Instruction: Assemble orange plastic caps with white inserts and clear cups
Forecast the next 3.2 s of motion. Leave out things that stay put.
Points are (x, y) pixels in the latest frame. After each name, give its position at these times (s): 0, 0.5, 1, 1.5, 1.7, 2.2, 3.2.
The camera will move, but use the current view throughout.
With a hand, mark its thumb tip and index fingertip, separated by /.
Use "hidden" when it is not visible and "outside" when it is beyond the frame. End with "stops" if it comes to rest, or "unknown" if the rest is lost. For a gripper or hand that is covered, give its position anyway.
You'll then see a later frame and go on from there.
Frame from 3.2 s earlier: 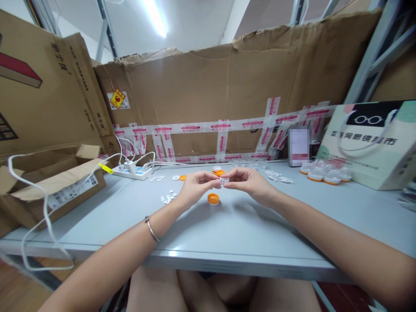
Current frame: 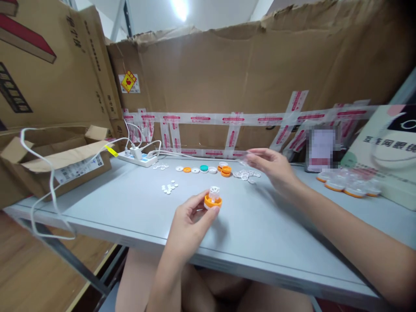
clear plastic cup: hidden (219, 185) (215, 191) (214, 192) (214, 192) (214, 194) (212, 198)
left hand: (217, 206)/(214, 193) (218, 210)/(211, 203) (217, 210)/(211, 202) (215, 210)/(210, 204) (216, 210)/(211, 204) (216, 211)/(210, 206) (215, 214)/(211, 208)

